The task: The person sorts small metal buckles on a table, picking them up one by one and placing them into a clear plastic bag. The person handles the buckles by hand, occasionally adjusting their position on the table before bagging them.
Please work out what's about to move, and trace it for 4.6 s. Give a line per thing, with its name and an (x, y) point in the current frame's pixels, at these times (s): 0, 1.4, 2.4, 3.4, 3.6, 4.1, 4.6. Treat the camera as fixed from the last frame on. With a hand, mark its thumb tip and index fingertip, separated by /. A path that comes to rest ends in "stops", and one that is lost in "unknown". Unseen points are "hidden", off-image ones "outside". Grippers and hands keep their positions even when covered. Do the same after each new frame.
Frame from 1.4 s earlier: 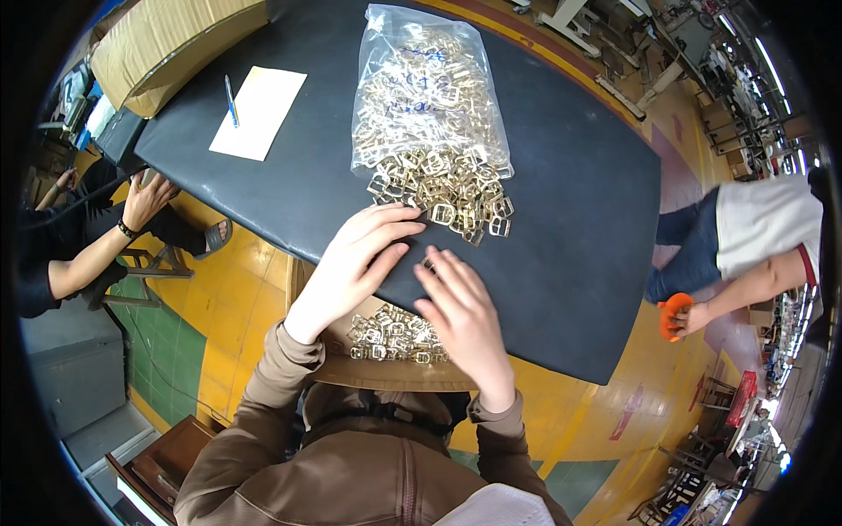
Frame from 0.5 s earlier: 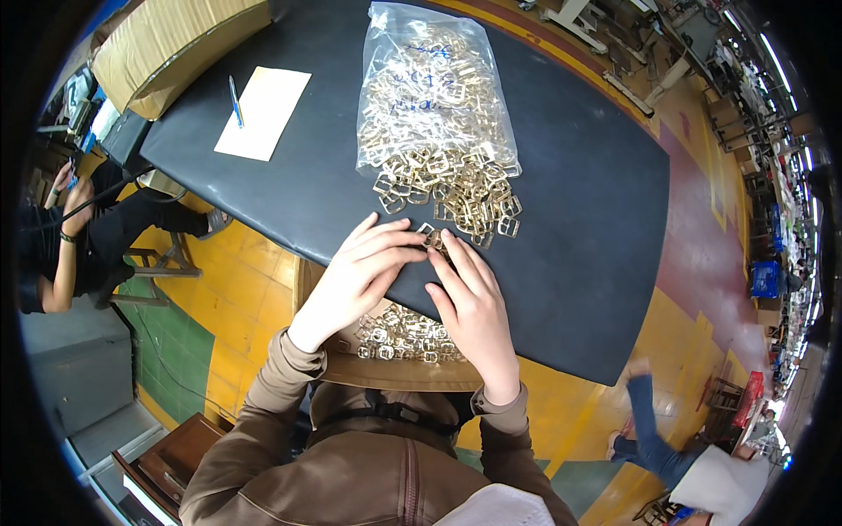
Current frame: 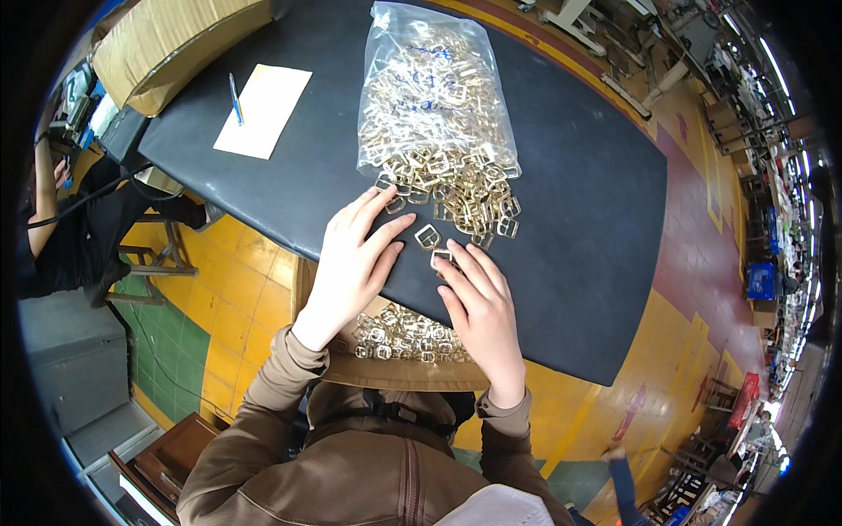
left hand: (393, 246)/(407, 216) (413, 250)/(430, 217) (459, 277)/(487, 230) (447, 283)/(465, 268) (441, 275)/(461, 265) (438, 259)/(453, 237) (421, 250)/(432, 235)
right hand: (445, 285)/(444, 269) (403, 350)/(384, 327) (488, 305)/(482, 277) (461, 349)/(460, 328) (448, 362)/(441, 337) (426, 361)/(417, 328) (408, 304)/(407, 271)

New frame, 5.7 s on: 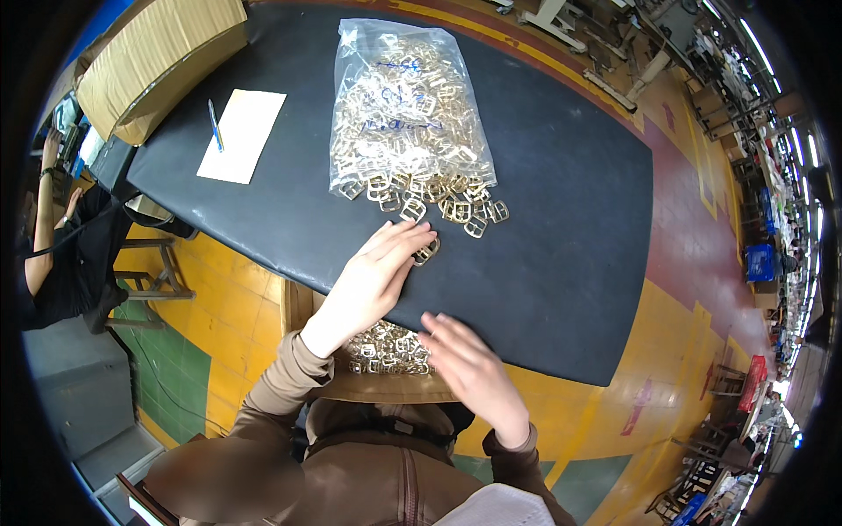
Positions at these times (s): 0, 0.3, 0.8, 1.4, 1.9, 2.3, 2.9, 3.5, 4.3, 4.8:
gold metal buckle: (426, 251) (422, 270) hidden hidden hidden hidden hidden hidden hidden hidden
gold metal buckle: (413, 210) (413, 210) (421, 216) (419, 226) (419, 225) (419, 234) (412, 243) hidden hidden hidden
left hand: (408, 261)/(429, 234) (375, 266)/(414, 237) (412, 251)/(429, 224) (411, 257)/(425, 234) (411, 256)/(424, 234) (406, 252)/(418, 217) (395, 240)/(404, 217) (459, 234)/(475, 204) (416, 253)/(422, 229) (440, 231)/(472, 206)
right hand: (434, 352)/(428, 327) (423, 294)/(421, 265) (433, 338)/(420, 313) (472, 273)/(470, 255) (475, 302)/(472, 275) (434, 319)/(425, 290) (420, 325)/(411, 296) (411, 380)/(395, 363) (485, 262)/(484, 242) (459, 309)/(451, 287)

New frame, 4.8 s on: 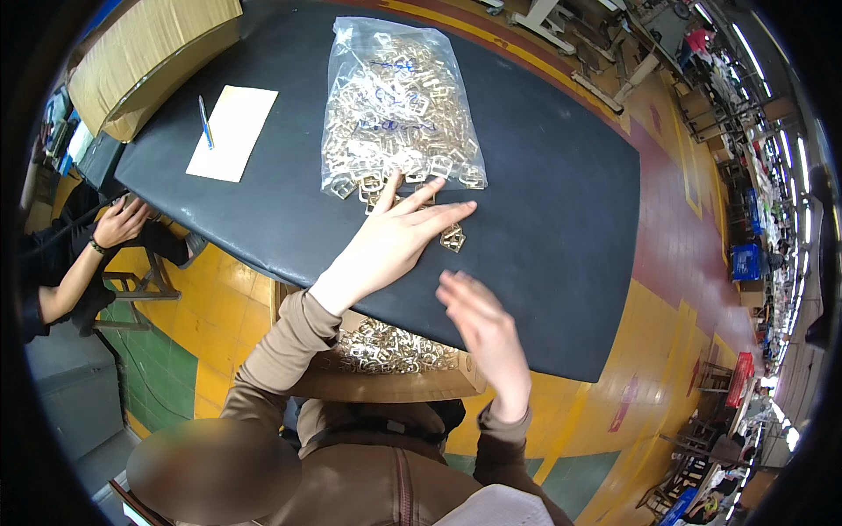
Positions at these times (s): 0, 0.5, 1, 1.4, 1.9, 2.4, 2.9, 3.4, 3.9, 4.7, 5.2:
gold metal buckle: hidden hidden (431, 219) (429, 219) (429, 219) (426, 219) (435, 283) hidden hidden hidden hidden
gold metal buckle: hidden hidden hidden (401, 210) (401, 210) (400, 217) (403, 217) (399, 215) (449, 267) (414, 265) hidden
left hand: (431, 236)/(462, 211) (421, 219)/(439, 178) (426, 228)/(441, 189) (362, 235)/(367, 217) (382, 238)/(389, 204) (384, 239)/(390, 223) (383, 251)/(391, 242) (386, 256)/(393, 245) (381, 255)/(388, 248) (401, 278)/(407, 239) (375, 247)/(384, 220)
right hand: (449, 314)/(442, 292) (441, 258)/(443, 229) (421, 372)/(408, 352) (391, 260)/(395, 237) (394, 341)/(386, 315) (428, 251)/(427, 220) (439, 316)/(431, 294) (416, 259)/(404, 230) (445, 280)/(447, 245) (421, 282)/(424, 250) (397, 342)/(382, 319)

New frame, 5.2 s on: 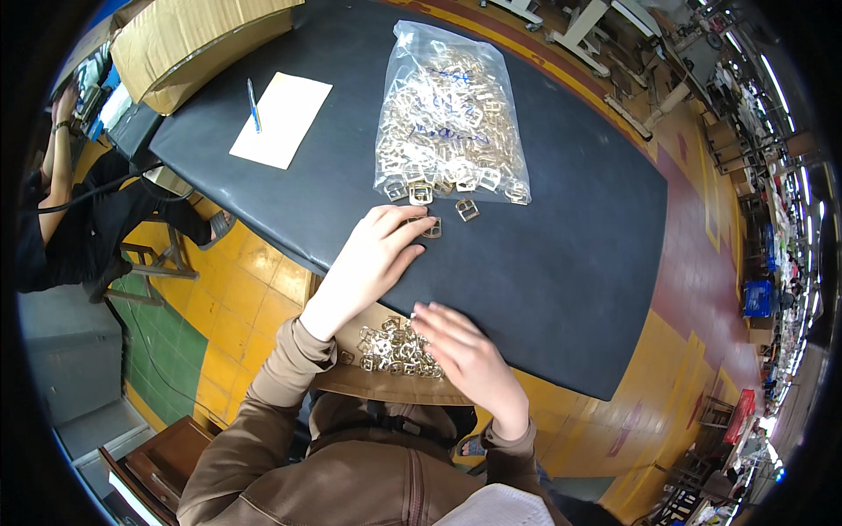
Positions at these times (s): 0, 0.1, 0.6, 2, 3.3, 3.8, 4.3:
gold metal buckle: (432, 227) (430, 225) (407, 268) hidden hidden hidden hidden
gold metal buckle: (420, 193) (420, 193) (420, 193) (446, 242) hidden hidden hidden
gold metal buckle: (467, 209) (467, 209) (467, 209) (467, 209) (467, 209) (475, 258) (473, 286)
left hand: (417, 249)/(428, 224) (423, 259)/(435, 233) (406, 239)/(413, 217) (428, 269)/(441, 246) (442, 237)/(456, 207) (448, 279)/(465, 260) (431, 267)/(442, 250)
right hand: (428, 343)/(416, 320) (427, 358)/(416, 335) (410, 301)/(403, 276) (440, 320)/(440, 299) (412, 323)/(400, 303) (490, 317)/(494, 294) (482, 290)/(484, 281)

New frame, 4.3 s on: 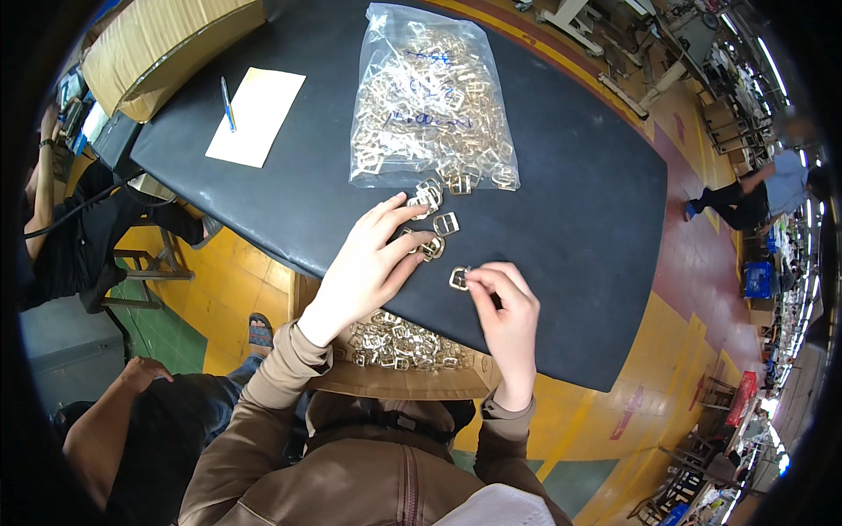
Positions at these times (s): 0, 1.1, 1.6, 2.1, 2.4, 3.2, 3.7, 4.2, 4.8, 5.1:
gold metal buckle: (460, 279) (431, 281) hidden hidden hidden hidden hidden hidden hidden hidden
gold metal buckle: (446, 224) (446, 224) (446, 224) (446, 224) (446, 224) (446, 224) (446, 224) (446, 224) (401, 264) hidden
gold metal buckle: (422, 204) (423, 205) (423, 205) (425, 206) (425, 228) (439, 222) (450, 264) hidden hidden hidden
gold metal buckle: hidden hidden hidden hidden hidden hidden (403, 217) (409, 227) (391, 214) (450, 218)
left hand: (417, 259)/(427, 242) (400, 245)/(411, 228) (429, 273)/(440, 251) (416, 232)/(427, 198) (416, 246)/(433, 205) (418, 222)/(420, 207) (406, 225)/(407, 208) (410, 230)/(414, 214) (392, 211)/(399, 207) (448, 211)/(450, 209)
right hand: (472, 282)/(473, 272) (425, 293)/(428, 272) (419, 354)/(419, 337) (407, 329)/(404, 310) (448, 299)/(448, 276) (437, 233)/(446, 212) (443, 280)/(452, 250) (429, 329)/(419, 307) (405, 275)/(397, 252) (427, 361)/(417, 343)

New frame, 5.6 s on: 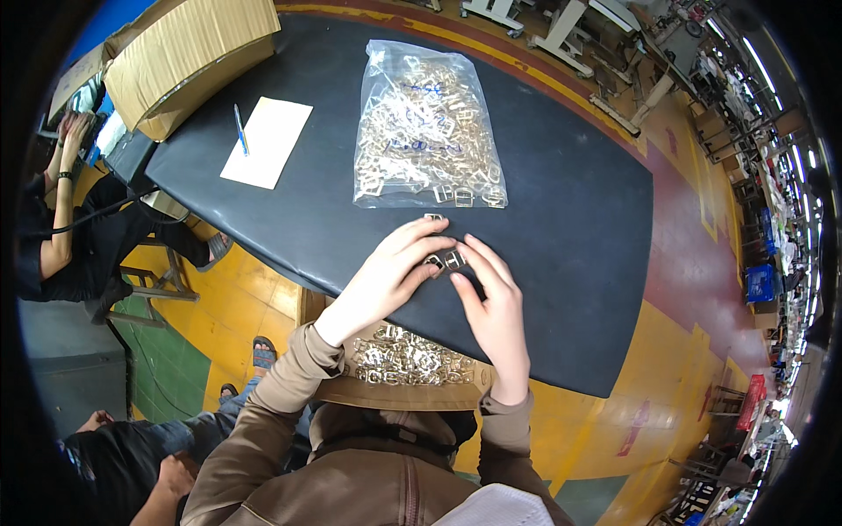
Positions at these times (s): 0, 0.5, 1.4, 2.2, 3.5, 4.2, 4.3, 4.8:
gold metal buckle: hidden hidden hidden (451, 231) (451, 231) (407, 319) hidden hidden
left hand: (431, 263)/(443, 246) (448, 232)/(457, 201) (466, 218)/(472, 174) (438, 291)/(439, 273) (419, 269)/(429, 248) (412, 255)/(416, 232) (416, 266)/(422, 247) (406, 245)/(412, 221)
right hand: (456, 277)/(459, 248) (428, 373)/(413, 362) (424, 390)/(412, 369) (456, 293)/(453, 264) (424, 374)/(409, 354) (411, 354)/(399, 334) (425, 371)/(411, 352) (388, 327)/(380, 300)

